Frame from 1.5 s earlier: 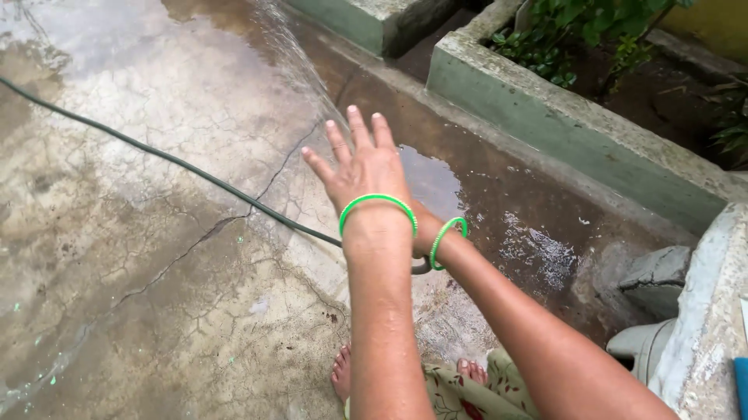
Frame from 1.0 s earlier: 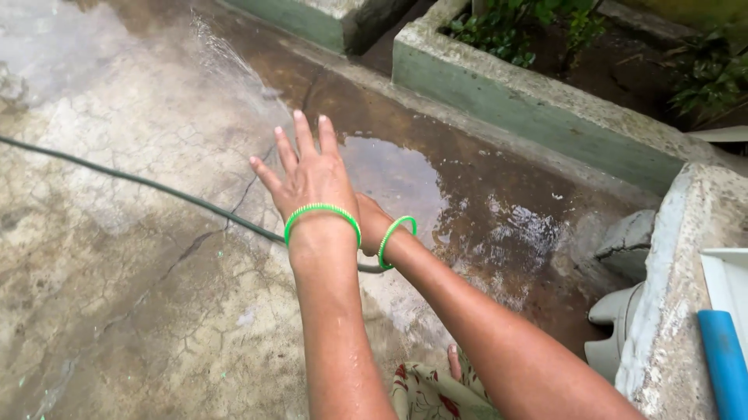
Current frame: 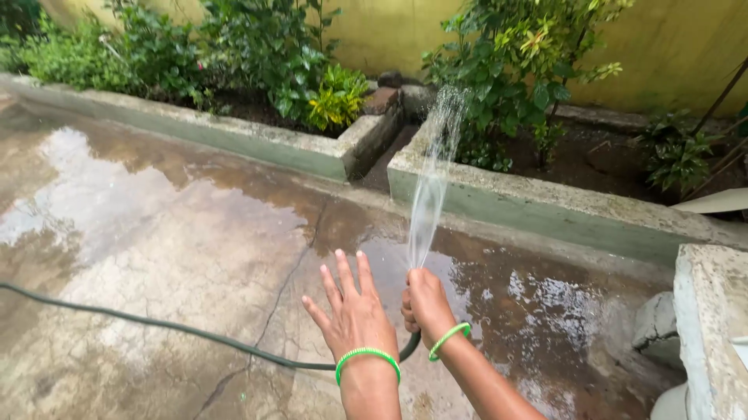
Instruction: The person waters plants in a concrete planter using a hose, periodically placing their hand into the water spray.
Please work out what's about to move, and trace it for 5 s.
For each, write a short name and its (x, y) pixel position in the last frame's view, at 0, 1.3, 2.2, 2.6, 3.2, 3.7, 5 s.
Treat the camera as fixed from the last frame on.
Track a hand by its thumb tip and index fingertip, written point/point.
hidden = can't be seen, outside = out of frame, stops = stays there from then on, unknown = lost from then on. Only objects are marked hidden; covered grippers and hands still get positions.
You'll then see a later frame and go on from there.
dark green garden hose: (234, 343) (214, 339) (182, 328) (191, 330) (198, 335) (189, 337) (160, 300)
left hand: (363, 309)/(355, 253) (359, 306)/(338, 239) (346, 302)/(334, 240) (351, 297)/(336, 240) (362, 300)/(340, 241) (375, 296)/(349, 243) (346, 242)/(348, 233)
right hand: (412, 276)/(410, 285) (351, 329)/(349, 308) (342, 384)/(331, 352) (343, 348)/(338, 325) (354, 319)/(358, 308) (368, 295)/(361, 305) (368, 320)/(370, 336)

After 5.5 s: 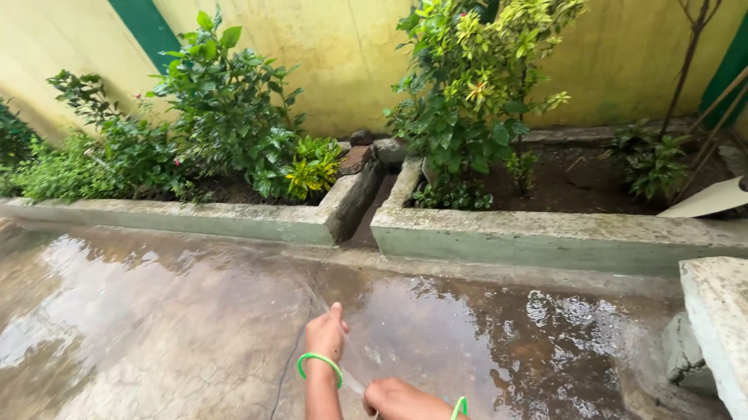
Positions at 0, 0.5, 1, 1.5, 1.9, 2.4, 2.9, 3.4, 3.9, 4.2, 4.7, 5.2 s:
left hand: (336, 306)/(344, 325) (364, 316)/(368, 303) (406, 338)/(418, 353) (401, 334)/(391, 301) (394, 326)/(393, 310) (387, 338)/(387, 321) (395, 347)/(396, 344) (351, 358)/(358, 353) (347, 364)/(338, 341) (344, 369)/(335, 351) (369, 343)/(376, 349) (405, 329)/(409, 333)
right hand: (371, 397)/(378, 413) (384, 396)/(386, 404) (410, 327)/(409, 338) (392, 281)/(396, 277) (408, 316)/(379, 304) (402, 298)/(397, 296) (407, 346)/(400, 363) outside (375, 415)/outside outside (397, 359)/(401, 374) (414, 325)/(414, 347)

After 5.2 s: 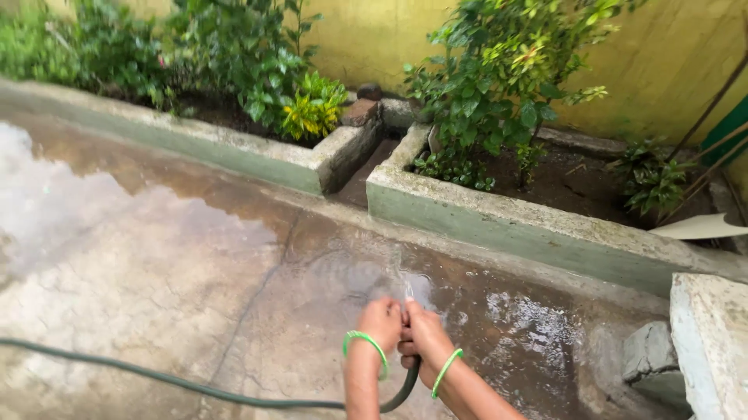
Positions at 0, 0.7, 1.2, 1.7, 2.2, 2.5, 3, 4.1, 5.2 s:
dark green garden hose: (228, 396) hidden hidden (14, 334) (35, 343) (49, 340) (74, 359) outside outside
left hand: (397, 307)/(399, 311) (384, 356)/(368, 333) (384, 364)/(362, 334) (380, 361)/(360, 328) (383, 363)/(368, 343) (377, 368)/(364, 347) (371, 358)/(356, 321) (355, 384)/(333, 309) (375, 380)/(341, 310)
right hand: (410, 304)/(406, 326) (412, 315)/(409, 336) (404, 324)/(404, 345) (407, 318)/(410, 342) (400, 317)/(405, 341) (396, 316)/(403, 338) (394, 329)/(401, 349) (412, 310)/(422, 328) (404, 317)/(412, 332)

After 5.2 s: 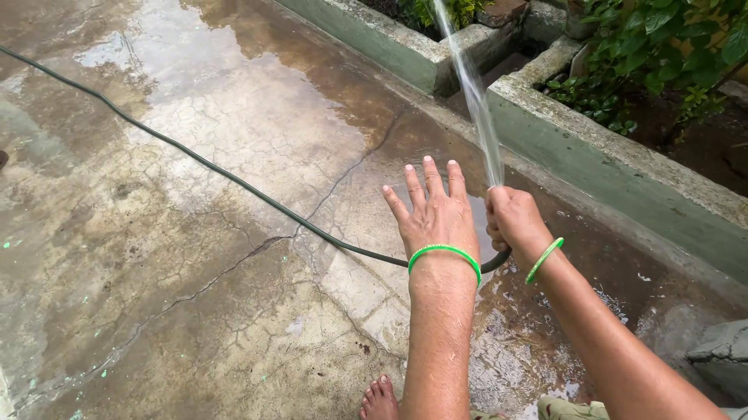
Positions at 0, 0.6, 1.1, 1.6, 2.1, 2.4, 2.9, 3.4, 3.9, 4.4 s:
dark green garden hose: (257, 194) (248, 188) (194, 163) (217, 171) (250, 161) (272, 171) (473, 238) (487, 224) (489, 225) (302, 175)
left hand: (455, 226)/(447, 160) (459, 216)/(444, 161) (428, 220)/(417, 174) (421, 245)/(403, 182) (439, 231)/(419, 177) (424, 231)/(420, 179) (422, 225)/(418, 181) (462, 206)/(474, 157) (464, 211)/(475, 167) (477, 219)/(486, 164)
right hand: (491, 197)/(493, 211) (483, 201)/(482, 218) (376, 273)/(363, 220) (404, 248)/(399, 248) (458, 211)/(451, 222) (475, 206)/(468, 213) (519, 188)/(504, 193) (537, 175)/(518, 184) (541, 178)/(528, 183) (554, 190)/(541, 197)

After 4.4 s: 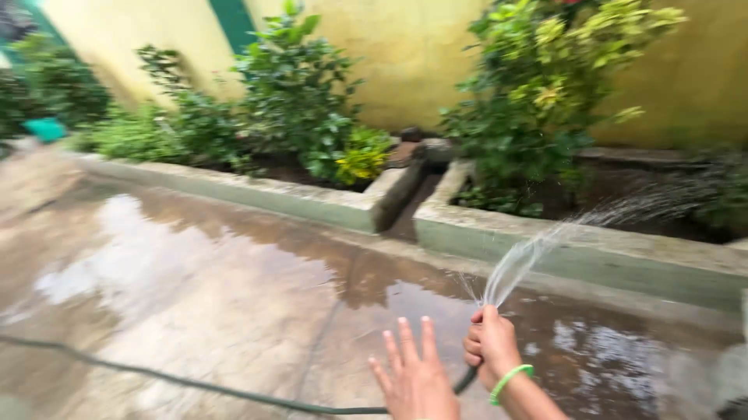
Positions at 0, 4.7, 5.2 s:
dark green garden hose: (257, 398) (121, 368) (116, 368)
right hand: (487, 310)/(480, 320) (369, 416)/outside (371, 409)/(377, 413)

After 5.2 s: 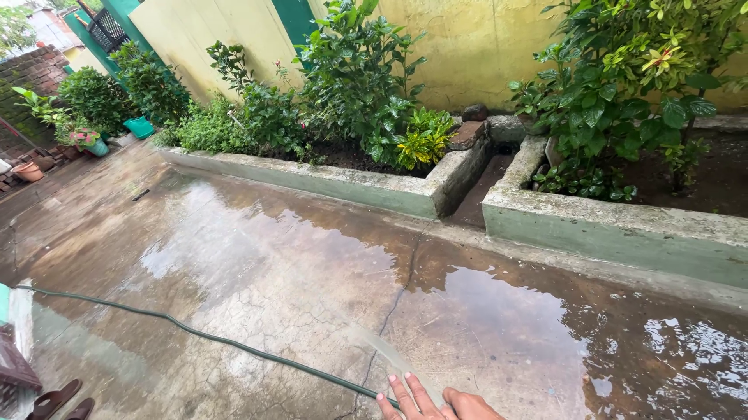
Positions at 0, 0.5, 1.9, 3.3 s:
dark green garden hose: (210, 337) (218, 342) (298, 375) (242, 349)
right hand: (443, 403)/(448, 407) (469, 391)/(473, 398) (511, 371)/(509, 383) (505, 352)/(505, 362)

